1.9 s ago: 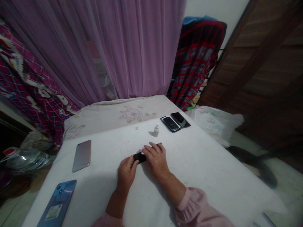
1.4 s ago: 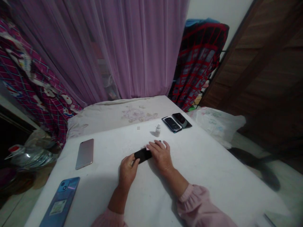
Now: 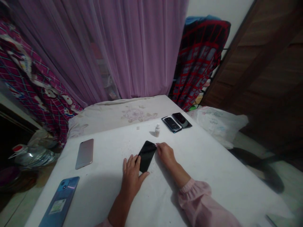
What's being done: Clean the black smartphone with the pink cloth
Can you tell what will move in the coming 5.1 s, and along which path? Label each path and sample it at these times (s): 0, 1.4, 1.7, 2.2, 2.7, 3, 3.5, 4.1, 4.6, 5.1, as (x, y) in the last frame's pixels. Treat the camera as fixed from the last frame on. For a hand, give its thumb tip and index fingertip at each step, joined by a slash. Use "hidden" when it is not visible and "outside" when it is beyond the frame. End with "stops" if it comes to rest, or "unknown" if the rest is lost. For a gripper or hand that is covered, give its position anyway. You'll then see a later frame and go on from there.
small pink cloth: (156, 145) (144, 151) (140, 151) (164, 145) (162, 154) (160, 147) (164, 160) (156, 146) (142, 150) (155, 144)
left hand: (145, 171)/(141, 157) (143, 164)/(147, 161) (143, 164)/(147, 161) (144, 162)/(145, 153) (145, 161)/(143, 151) (145, 162)/(144, 150) (145, 159)/(141, 148) (141, 167)/(136, 156) stops
right hand: (157, 146)/(154, 145) (145, 149)/(143, 151) (142, 150)/(139, 151) (165, 145)/(162, 145) (165, 155)/(161, 153) (163, 147)/(159, 147) (166, 159)/(163, 159) (158, 148)/(154, 144) (140, 163)/(139, 152) (152, 153)/(152, 146)

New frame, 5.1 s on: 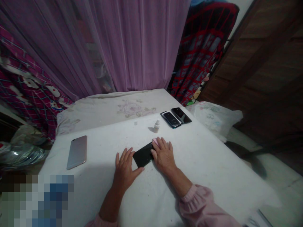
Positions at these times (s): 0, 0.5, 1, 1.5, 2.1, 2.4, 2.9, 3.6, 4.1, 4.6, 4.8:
small pink cloth: (155, 141) (141, 149) (138, 152) (154, 141) (151, 148) (157, 145) (154, 153) (152, 156) (156, 148) (157, 148) (152, 145)
left hand: (140, 165)/(135, 153) (139, 165)/(135, 153) (137, 165)/(135, 153) (140, 165)/(135, 153) (140, 165)/(135, 153) (139, 167)/(135, 154) (139, 166)/(135, 154) (139, 166)/(136, 153) (134, 167)/(133, 154) (145, 165)/(139, 148) (144, 162)/(141, 147)
right hand: (152, 150)/(151, 143) (141, 158)/(139, 149) (139, 164)/(137, 153) (153, 148)/(151, 141) (152, 160)/(149, 150) (156, 156)/(154, 147) (154, 166)/(152, 155) (153, 168)/(150, 157) (160, 154)/(156, 144) (162, 148)/(157, 148) (157, 144)/(151, 145)

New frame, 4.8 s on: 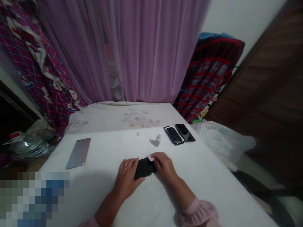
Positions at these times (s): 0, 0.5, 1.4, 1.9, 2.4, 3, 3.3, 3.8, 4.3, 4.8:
black smartphone: (143, 168) (137, 159) (136, 151) stops
small pink cloth: (151, 158) (148, 156) (137, 164) (138, 164) (141, 162) (140, 163) (147, 159) (145, 158) (141, 163) (141, 165)
left hand: (140, 176)/(140, 159) (135, 165)/(137, 151) (135, 157)/(139, 153) stops
right hand: (156, 159)/(150, 158) (152, 157)/(147, 155) (139, 166)/(136, 167) (139, 166)/(136, 166) (142, 164)/(138, 164) (141, 165)/(137, 165) (149, 161)/(144, 161) (147, 161)/(142, 160) (141, 164)/(138, 164) (142, 167)/(138, 170)

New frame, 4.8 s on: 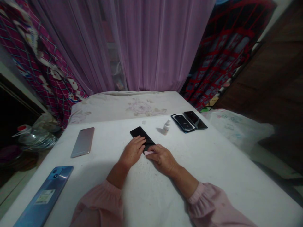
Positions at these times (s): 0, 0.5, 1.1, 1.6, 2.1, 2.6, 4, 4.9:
black smartphone: (144, 141) (144, 141) (144, 144) (144, 146) (144, 146) (144, 146) (146, 160) (146, 159)
small pink cloth: (148, 153) (146, 153) (153, 153) (149, 147) (149, 133) (149, 149) (157, 154) (156, 151)
left hand: (143, 145)/(147, 141) (143, 145)/(147, 141) (143, 147)/(148, 146) (143, 145)/(141, 136) (141, 144)/(141, 136) (141, 144)/(141, 136) (149, 167)/(146, 151) (144, 165)/(145, 148)
right hand: (150, 155)/(146, 158) (150, 154)/(145, 155) (158, 153)/(151, 154) (153, 149)/(147, 148) (151, 135)/(147, 134) (151, 148)/(149, 150) (160, 154)/(155, 154) (157, 151)/(153, 151)

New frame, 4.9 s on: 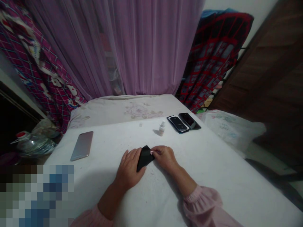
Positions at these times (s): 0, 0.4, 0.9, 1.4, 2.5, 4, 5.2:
small pink cloth: (152, 152) (148, 147) (152, 147) (150, 147) (136, 154) (135, 156) (156, 147)
left hand: (141, 166)/(142, 150) (143, 166)/(142, 149) (134, 172)/(129, 154) (138, 175)/(133, 158) (135, 170)/(132, 155) stops
right hand: (154, 152)/(150, 152) (150, 147)/(146, 147) (153, 148)/(149, 146) (154, 150)/(149, 145) (139, 156)/(136, 153) (138, 157)/(135, 156) (156, 150)/(153, 148)

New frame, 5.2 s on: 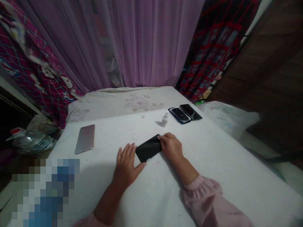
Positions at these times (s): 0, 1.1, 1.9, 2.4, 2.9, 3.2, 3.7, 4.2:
black smartphone: (150, 148) (151, 148) (151, 147) (150, 148) (150, 148) (152, 150) (153, 152) (153, 154)
small pink cloth: (160, 137) (145, 153) (143, 160) (164, 144) (161, 142) (162, 138) (150, 143) (142, 144)
right hand: (160, 140)/(157, 138) (149, 156)/(143, 154) (148, 160)/(142, 159) (167, 147)/(162, 145) (164, 143)/(159, 142) (164, 138)/(160, 138) (151, 143)/(147, 144) (144, 144)/(140, 145)

